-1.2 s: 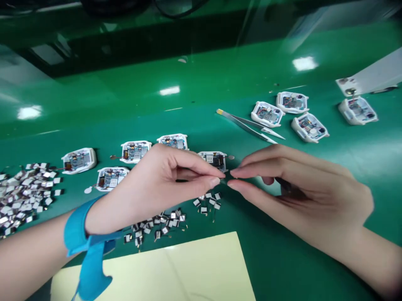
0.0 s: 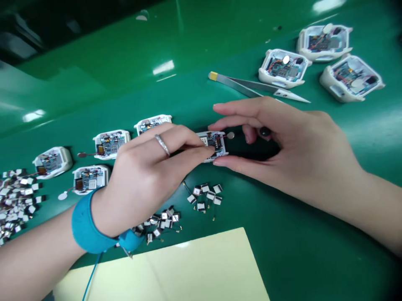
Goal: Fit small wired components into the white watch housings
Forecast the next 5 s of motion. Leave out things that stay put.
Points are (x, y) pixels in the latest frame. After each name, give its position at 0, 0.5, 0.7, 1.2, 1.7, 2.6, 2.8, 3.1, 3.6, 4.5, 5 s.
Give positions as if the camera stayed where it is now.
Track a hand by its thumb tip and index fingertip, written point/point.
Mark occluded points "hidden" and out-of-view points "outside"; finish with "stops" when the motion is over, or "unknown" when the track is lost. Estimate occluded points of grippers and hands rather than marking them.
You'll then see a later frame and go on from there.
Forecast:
thin black plastic pry stick: (264, 132) (264, 133) (264, 133) (264, 132) (264, 132) (273, 107) (282, 119) (243, 140) (239, 149) (235, 155) (289, 116)
left hand: (205, 158)/(213, 156) (205, 159)/(213, 159) (206, 163)/(211, 161) (205, 159)/(215, 158) (205, 158)/(210, 158) (206, 160)/(211, 156) (203, 160)/(210, 156) (194, 156)/(207, 156) (194, 158)/(204, 156) (196, 157)/(200, 159) (193, 157)/(203, 155)
right hand: (219, 159)/(213, 112) (220, 157)/(216, 122) (219, 158)/(216, 124) (220, 158)/(217, 131) (221, 155)/(220, 130) (268, 114)/(234, 116) (263, 127)/(244, 103) (229, 150)/(221, 139) (221, 151)/(215, 151) (217, 153)/(215, 160) (286, 113)/(266, 117)

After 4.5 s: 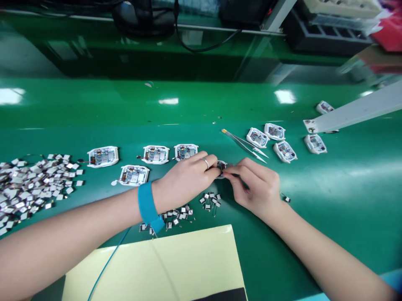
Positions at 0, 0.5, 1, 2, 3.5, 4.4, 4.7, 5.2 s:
thin black plastic pry stick: (237, 176) (261, 163) (263, 163) (253, 175) (246, 167) stops
small black and silver wired component: hidden hidden hidden (209, 205) (222, 169) stops
left hand: (214, 173)/(213, 175) (211, 172)/(215, 173) (217, 172)/(219, 172) (205, 207)/(197, 197) (218, 174)/(218, 176) stops
right hand: (228, 173)/(226, 176) (260, 162)/(253, 161) (261, 160)/(257, 155) (234, 186)/(233, 173) (222, 180)/(224, 156) (223, 180)/(225, 161) stops

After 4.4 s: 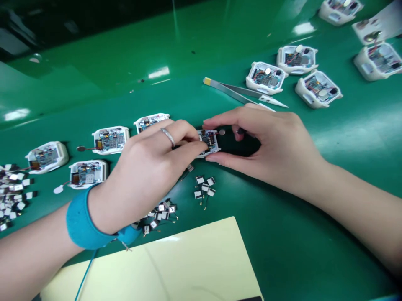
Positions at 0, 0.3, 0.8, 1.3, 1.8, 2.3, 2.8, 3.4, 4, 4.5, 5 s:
thin black plastic pry stick: (242, 130) (241, 131) (241, 131) (240, 131) (265, 118) (257, 124) (254, 126) (254, 126) (252, 127) (233, 137) (227, 139)
left hand: (197, 149)/(204, 151) (196, 151)/(202, 151) (198, 151)/(201, 151) (199, 151)/(200, 151) (196, 149)/(201, 149) (199, 151)/(204, 149) (198, 150)/(201, 149) (198, 150)/(202, 151) (195, 150)/(201, 154) (196, 151)/(196, 155) (194, 151)/(194, 154)
right hand: (210, 158)/(207, 128) (210, 158)/(207, 128) (211, 158)/(207, 128) (211, 158)/(207, 127) (261, 117)/(236, 130) (251, 125)/(235, 139) (246, 127)/(233, 140) (246, 125)/(233, 141) (247, 127)/(236, 144) (223, 144)/(218, 145) (217, 141)/(213, 147)

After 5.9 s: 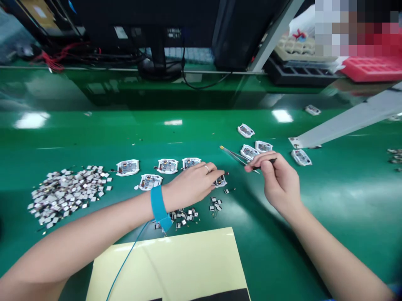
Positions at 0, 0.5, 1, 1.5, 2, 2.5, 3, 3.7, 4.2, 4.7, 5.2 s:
white watch housing with circuit board: (219, 181) (210, 176) (202, 165) (173, 173) (169, 172) (179, 181) (180, 161) (133, 148) (140, 155) (136, 154) (139, 175)
white watch housing with circuit board: (246, 130) (246, 130) (246, 130) (246, 130) (246, 130) (246, 130) (246, 130) (246, 130) (246, 130) (211, 130) hidden
metal tweezers with yellow end: (237, 157) (237, 157) (237, 157) (237, 157) (237, 157) (237, 157) (237, 157) (237, 157) (232, 161) (210, 121) (270, 127)
thin black plastic pry stick: (264, 164) (229, 171) hidden hidden hidden hidden hidden hidden (240, 179) stops
left hand: (216, 185)/(225, 174) (205, 173)/(225, 160) (198, 175)/(209, 140) (175, 185)/(174, 138) (174, 188)/(168, 139) (179, 199)/(178, 147) (179, 169)/(179, 141) (135, 154)/(130, 138) (142, 162)/(138, 142) (137, 163)/(133, 142) (137, 191)/(131, 153)
right hand: (262, 162)/(253, 167) (218, 172)/(217, 172) (212, 161)/(210, 161) (189, 165)/(166, 156) (178, 161)/(173, 164) (183, 167)/(189, 177) (219, 160)/(210, 156) (235, 159)/(229, 161) (241, 169)/(240, 165) (208, 132)/(214, 128) (247, 142)/(244, 153)

